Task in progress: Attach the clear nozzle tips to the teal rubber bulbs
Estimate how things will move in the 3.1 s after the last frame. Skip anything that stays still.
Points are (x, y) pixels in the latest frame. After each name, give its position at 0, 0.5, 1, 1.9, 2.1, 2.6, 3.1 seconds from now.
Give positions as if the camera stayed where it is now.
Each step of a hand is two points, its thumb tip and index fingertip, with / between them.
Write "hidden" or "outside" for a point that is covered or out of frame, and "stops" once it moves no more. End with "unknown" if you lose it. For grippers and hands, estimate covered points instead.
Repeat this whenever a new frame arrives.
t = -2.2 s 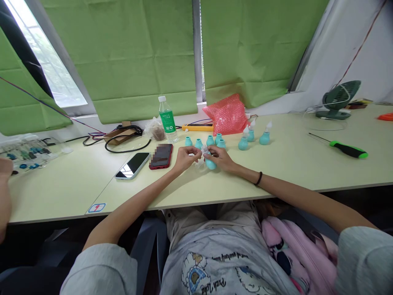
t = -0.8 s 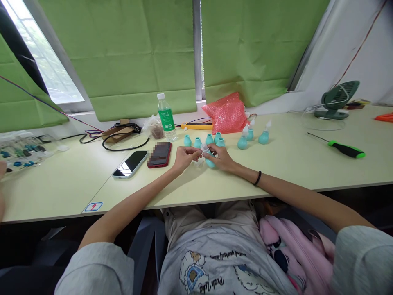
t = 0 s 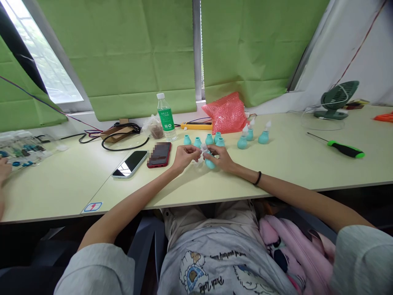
teal rubber bulb: (209, 163) (212, 161) (211, 161) (210, 155) (209, 160) (214, 148) hidden
clear nozzle tip: (204, 152) (202, 149) (204, 149) (202, 151) (200, 157) (195, 148) hidden
left hand: (201, 151)/(201, 154) (199, 150)/(199, 154) (201, 149)/(202, 154) (195, 148)/(197, 147) (206, 153)/(199, 162) (196, 142)/(194, 156) (205, 161)/(207, 153)
right hand: (204, 155)/(203, 152) (205, 150)/(202, 155) (205, 151)/(201, 153) (202, 160)/(204, 159) (201, 165)/(202, 164) (206, 152)/(209, 152) unknown

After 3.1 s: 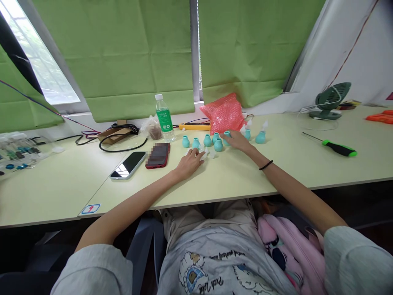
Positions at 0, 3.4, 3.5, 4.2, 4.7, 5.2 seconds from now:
clear nozzle tip: (243, 129) (201, 153) (201, 153) (203, 151) (200, 156) (200, 156)

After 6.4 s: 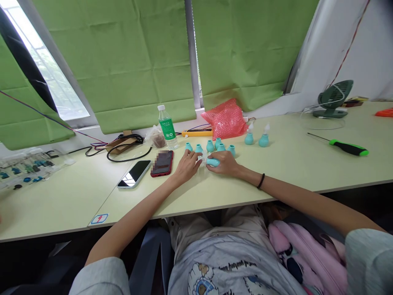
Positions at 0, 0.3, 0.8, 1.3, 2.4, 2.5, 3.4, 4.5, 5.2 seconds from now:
teal rubber bulb: (213, 162) (213, 164) (213, 159) (214, 159) (210, 167) (212, 162) (224, 141) (235, 146) (235, 146)
clear nozzle tip: (203, 160) (203, 162) (202, 157) (203, 159) (189, 155) (187, 150) (192, 163) hidden hidden
left hand: (202, 161)/(203, 157) (203, 164)/(205, 162) (200, 161)/(203, 159) (200, 166)/(205, 164) (193, 149)/(189, 161) (188, 145)/(187, 156) (191, 159)/(194, 152) unknown
right hand: (209, 164)/(209, 160) (208, 166)/(209, 162) (206, 160)/(209, 158) (207, 163)/(209, 157) (203, 171)/(203, 165) (205, 166)/(205, 164) (219, 139)/(220, 138) (255, 125)/(266, 114) (262, 135)/(264, 132)

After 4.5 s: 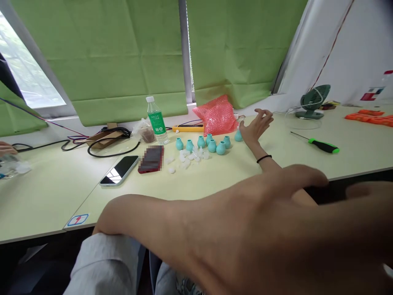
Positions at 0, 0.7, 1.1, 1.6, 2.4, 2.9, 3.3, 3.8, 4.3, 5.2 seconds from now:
teal rubber bulb: hidden (250, 139) (258, 120) (205, 159) (205, 155) stops
clear nozzle tip: hidden (254, 126) (235, 136) (196, 157) (196, 150) (195, 151) (197, 147) (198, 147) (197, 148) (194, 152)
right hand: (245, 122)/(255, 112) (251, 133)/(253, 129) (255, 120)/(262, 114) (200, 163)/(195, 156) (200, 153)/(199, 151) (199, 154)/(202, 151) (200, 153)/(202, 149) (199, 154)/(202, 149) (198, 154)/(200, 149) (197, 157)/(201, 155)

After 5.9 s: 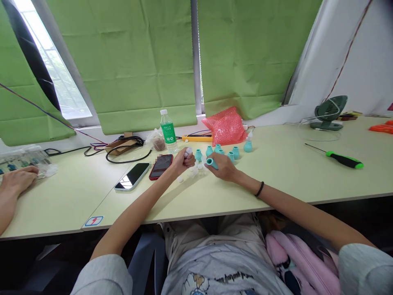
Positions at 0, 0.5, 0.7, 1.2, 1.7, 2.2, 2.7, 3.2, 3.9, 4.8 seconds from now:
teal rubber bulb: (212, 163) (248, 141) (247, 147) (246, 152) stops
teal rubber bulb: (247, 147) hidden hidden hidden (249, 144) (233, 144) (216, 164) (217, 164) (216, 163) (214, 166)
clear nozzle tip: (250, 135) (250, 135) (250, 135) (250, 135) (249, 134) (235, 129) (209, 156) stops
left hand: (194, 149)/(189, 159) (206, 170)/(206, 163) (206, 168)/(207, 162) (207, 169)/(211, 164) (208, 169)/(210, 163) (208, 163)/(209, 160) (208, 161)/(206, 166) (208, 160)/(208, 164) (207, 161)/(209, 162) (206, 162)/(206, 164)
right hand: (208, 165)/(208, 162) (244, 136)/(248, 135) (244, 143)/(247, 142) (247, 137)/(249, 136) (247, 138)/(250, 135) (230, 144)/(229, 136) (212, 165)/(211, 154) (213, 165)/(212, 158) (212, 163)/(211, 158) (209, 164)/(212, 158)

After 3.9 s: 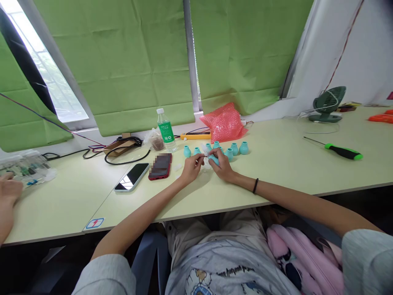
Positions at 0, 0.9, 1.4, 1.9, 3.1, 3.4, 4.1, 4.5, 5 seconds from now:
clear nozzle tip: (206, 154) (206, 156) (205, 157) (204, 153) (202, 160) (204, 158) (202, 155) (200, 162) (198, 163)
left hand: (205, 158)/(207, 159) (204, 160)/(205, 162) (203, 160)/(204, 161) (197, 156)/(198, 159) (198, 152)/(197, 164) (197, 153)/(194, 162) (195, 153)/(198, 156) (204, 155)/(197, 165) (202, 155)/(196, 164)
right hand: (210, 160)/(210, 155) (207, 161)/(210, 155) (208, 162)/(210, 156) (209, 157)/(212, 150) (208, 165)/(206, 160) (208, 164)/(207, 159) (206, 160)/(203, 155) (202, 168)/(203, 163) (201, 168)/(202, 164)

